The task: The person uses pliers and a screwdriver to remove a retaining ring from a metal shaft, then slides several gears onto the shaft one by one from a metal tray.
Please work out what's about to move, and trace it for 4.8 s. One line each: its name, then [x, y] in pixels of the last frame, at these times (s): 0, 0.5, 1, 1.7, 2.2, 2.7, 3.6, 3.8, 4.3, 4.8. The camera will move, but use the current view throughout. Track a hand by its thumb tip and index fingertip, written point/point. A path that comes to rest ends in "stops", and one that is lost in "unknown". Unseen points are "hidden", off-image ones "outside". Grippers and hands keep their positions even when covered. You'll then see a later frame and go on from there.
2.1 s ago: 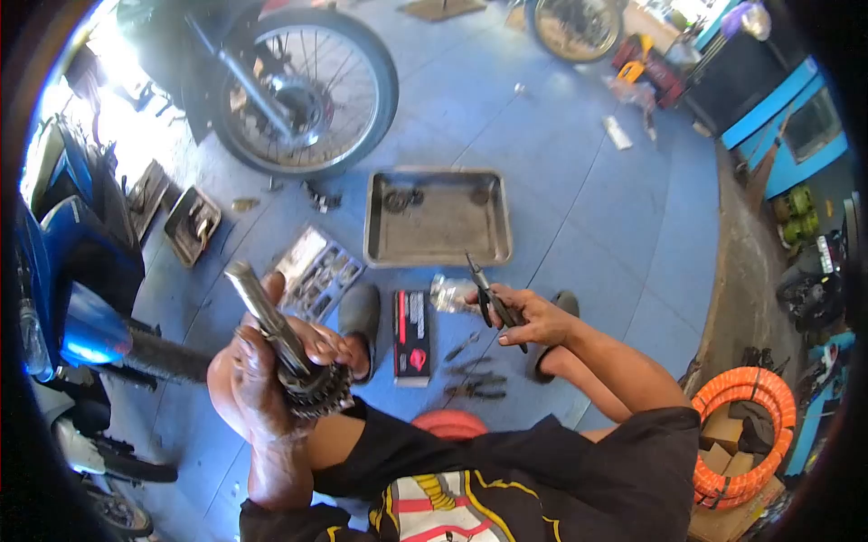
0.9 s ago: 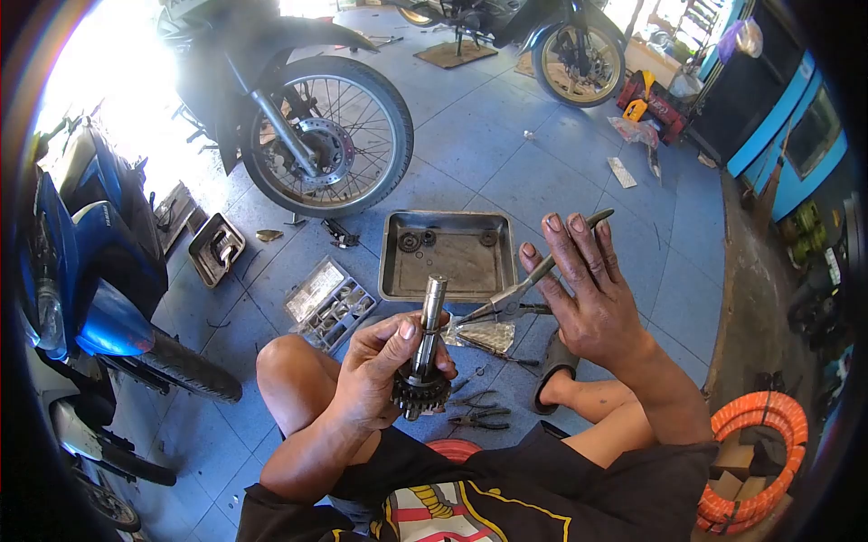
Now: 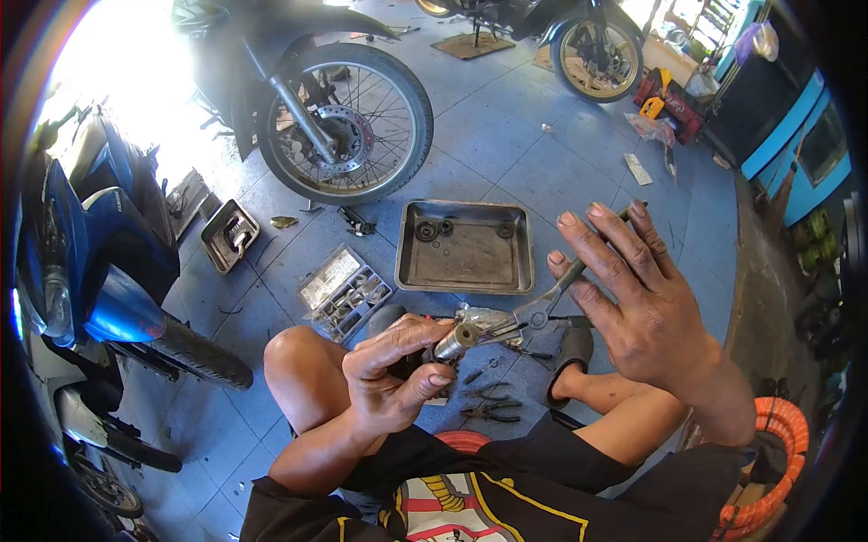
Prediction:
metal shaft with gear: [445, 348] [447, 353] [446, 355] [459, 360] [461, 360] [453, 351] [460, 358] [458, 356] stops
green-handled snap ring pliers: [553, 301] [547, 321] [546, 322] [549, 327] [549, 339] [546, 338] [547, 331] [543, 331] [544, 331] [545, 340]
left hand: [451, 381]/[446, 323] [456, 385]/[446, 330] [456, 387]/[444, 332] [470, 392]/[454, 337] [473, 391]/[454, 338] [462, 382]/[444, 332] [472, 391]/[454, 338] [469, 391]/[452, 339] [468, 388]/[450, 336] [465, 380]/[447, 335]
right hand: [583, 308]/[573, 274] [582, 372]/[591, 300] [570, 386]/[595, 300] [580, 384]/[598, 299] [580, 391]/[606, 314] [580, 391]/[596, 328] [566, 396]/[596, 309] [577, 402]/[599, 310] [575, 386]/[593, 304] [579, 348]/[593, 301]

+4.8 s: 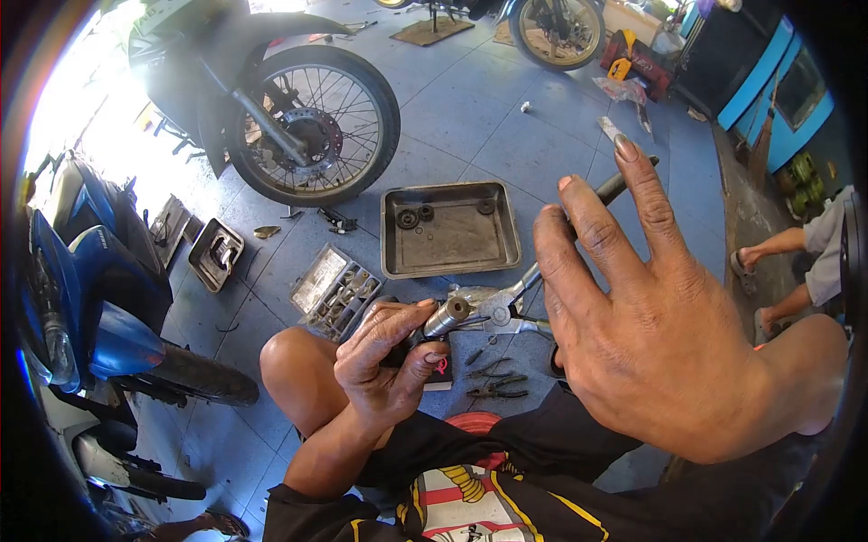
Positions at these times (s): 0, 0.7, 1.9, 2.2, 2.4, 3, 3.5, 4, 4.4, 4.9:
metal shaft with gear: [435, 324] [431, 324] [482, 315] [522, 361] [527, 412] [525, 444] [523, 433] stops
green-handled snap ring pliers: [523, 298] [516, 297] [674, 250] [661, 259] [645, 331] [573, 369] [557, 351] [557, 347] [552, 349] [549, 351]
left hand: [450, 352]/[426, 309] [422, 333]/[429, 302] [464, 295]/[479, 258] [509, 339]/[528, 316] [511, 402]/[531, 379] [523, 415]/[539, 415] [521, 409]/[538, 407] stops
right hand: [560, 302]/[566, 251] [562, 293]/[569, 253] [723, 209]/[713, 169] [710, 175]/[677, 178] [687, 239]/[668, 246] [618, 343]/[560, 301] [582, 324]/[538, 293] [574, 320]/[536, 295] [567, 317]/[534, 291] [559, 313]/[531, 293]

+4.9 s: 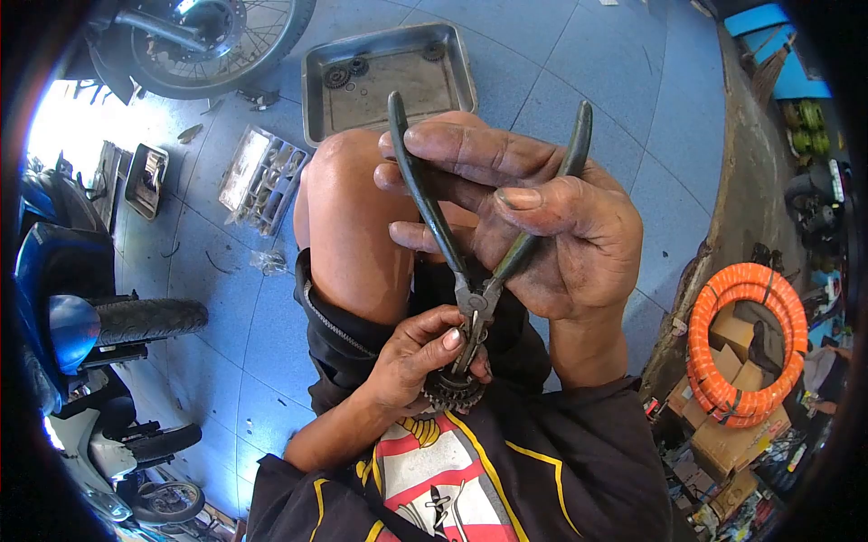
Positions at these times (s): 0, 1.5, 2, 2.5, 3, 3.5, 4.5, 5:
metal shaft with gear: [460, 367] [461, 374] [465, 376] [466, 381] [473, 356] [425, 325] [435, 289] [431, 333]
green-handled snap ring pliers: [483, 264] [523, 281] [532, 288] [536, 292] [572, 278] [624, 243] [742, 220] [682, 253]
left hand: [454, 336]/[477, 327] [458, 339]/[484, 329] [467, 342]/[487, 337] [466, 345]/[486, 343] [459, 339]/[482, 320] [441, 349]/[445, 309] [448, 318]/[452, 241] [451, 339]/[431, 312]
right hand: [504, 184]/[445, 143] [694, 159]/[495, 95] [709, 167]/[495, 90] [697, 170]/[498, 87] [645, 141]/[563, 82] [734, 152]/[713, 105] unknown

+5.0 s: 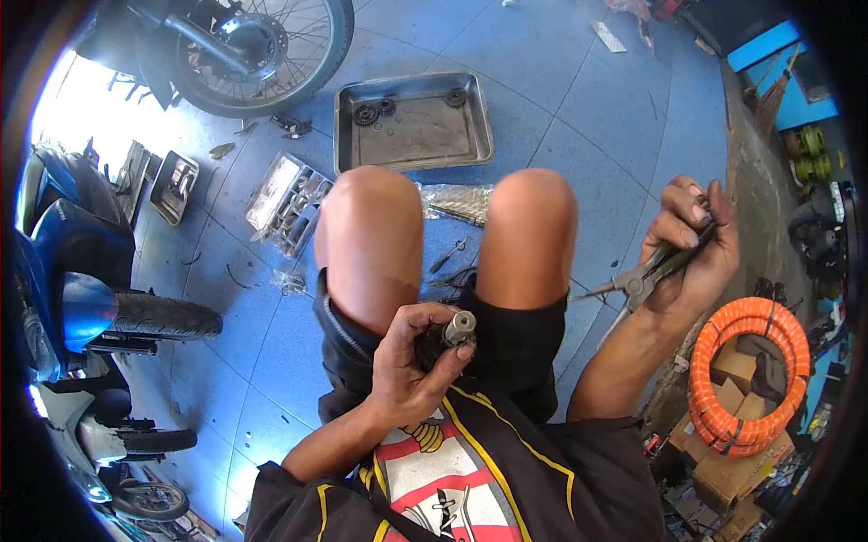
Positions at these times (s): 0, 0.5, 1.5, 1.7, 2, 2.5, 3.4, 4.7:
metal shaft with gear: [449, 336] [458, 319] [461, 318] [461, 318] [463, 318] [461, 311] [467, 312] [467, 307]
green-handled snap ring pliers: [658, 268] [583, 261] [550, 260] [551, 261] [546, 259] [539, 265] [522, 271] [523, 282]
left hand: [465, 343]/[450, 318] [468, 333]/[460, 288] unknown
right hand: [718, 185]/[701, 195] [662, 154]/[623, 188] [576, 243]/[579, 174] [575, 242]/[579, 173] [572, 237]/[578, 172] [565, 247]/[578, 174] [575, 260]/[559, 183] [580, 415]/[635, 147]

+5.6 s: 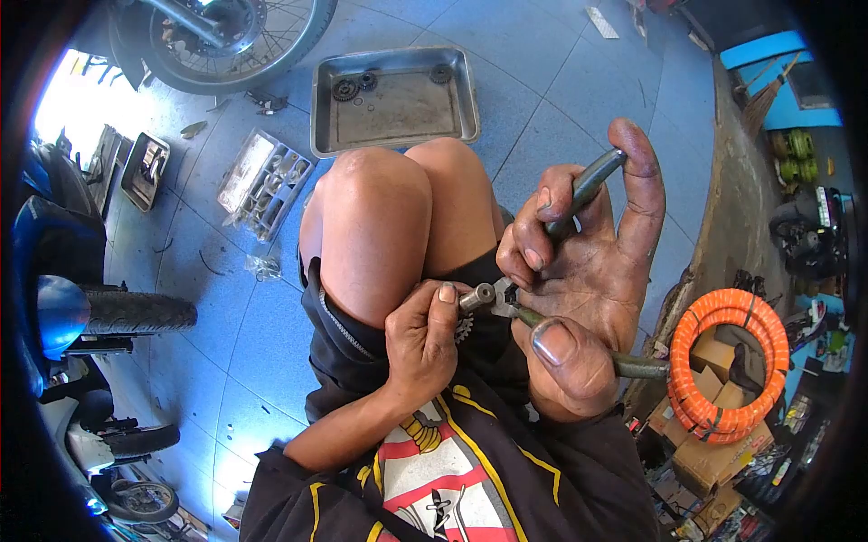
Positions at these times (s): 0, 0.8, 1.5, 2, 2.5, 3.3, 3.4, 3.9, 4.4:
metal shaft with gear: [469, 304] [469, 302] [467, 303] [470, 306] [457, 316] [466, 329] [462, 320] [331, 282] [216, 241]
green-handled snap ring pliers: [536, 295] [531, 291] [529, 291] [553, 288] [618, 278] [506, 323] [506, 318] hidden hidden
left hand: [446, 286]/[465, 296] [444, 287]/[467, 296] [442, 287]/[465, 296] [444, 288]/[467, 296] [434, 291]/[463, 303] [445, 302]/[457, 309] [444, 294]/[455, 305] [265, 253]/[335, 227] [166, 211]/[214, 177]
right hand: [543, 344]/[615, 127] [542, 326]/[611, 122] [528, 314]/[605, 120] [594, 278]/[587, 132] [592, 285]/[605, 195] [481, 339]/[486, 319] [480, 329]/[484, 312] [598, 250]/[599, 259] [582, 228]/[583, 239]

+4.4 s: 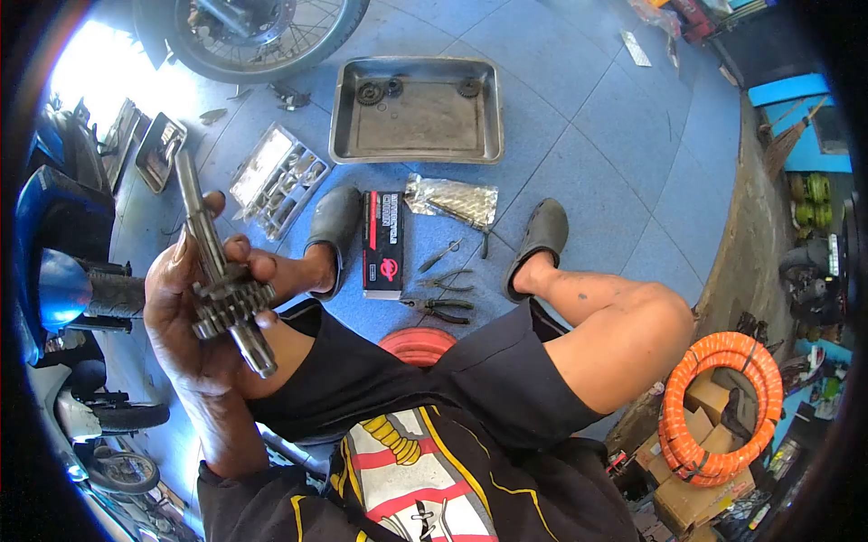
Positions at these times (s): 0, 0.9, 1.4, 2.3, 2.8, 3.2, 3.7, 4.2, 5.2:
metal shaft with gear: [220, 268] [246, 317] [269, 397] [300, 380] [354, 377] [372, 391] [383, 399] [388, 396] [372, 318]
green-handled screwdriver: hidden [646, 303] outside [333, 373] [408, 385] [430, 449] [414, 440] [407, 442] [478, 367]
left hand: [167, 237]/[220, 197] [196, 295]/[277, 262] [248, 421]/[293, 353] [270, 383]/[319, 349] [371, 411]/[362, 355] [384, 411]/[370, 368] [390, 418]/[373, 378] [397, 415]/[385, 379] [385, 349]/[369, 284]
right hand: [595, 264]/[594, 274] [669, 292]/[651, 285] unknown

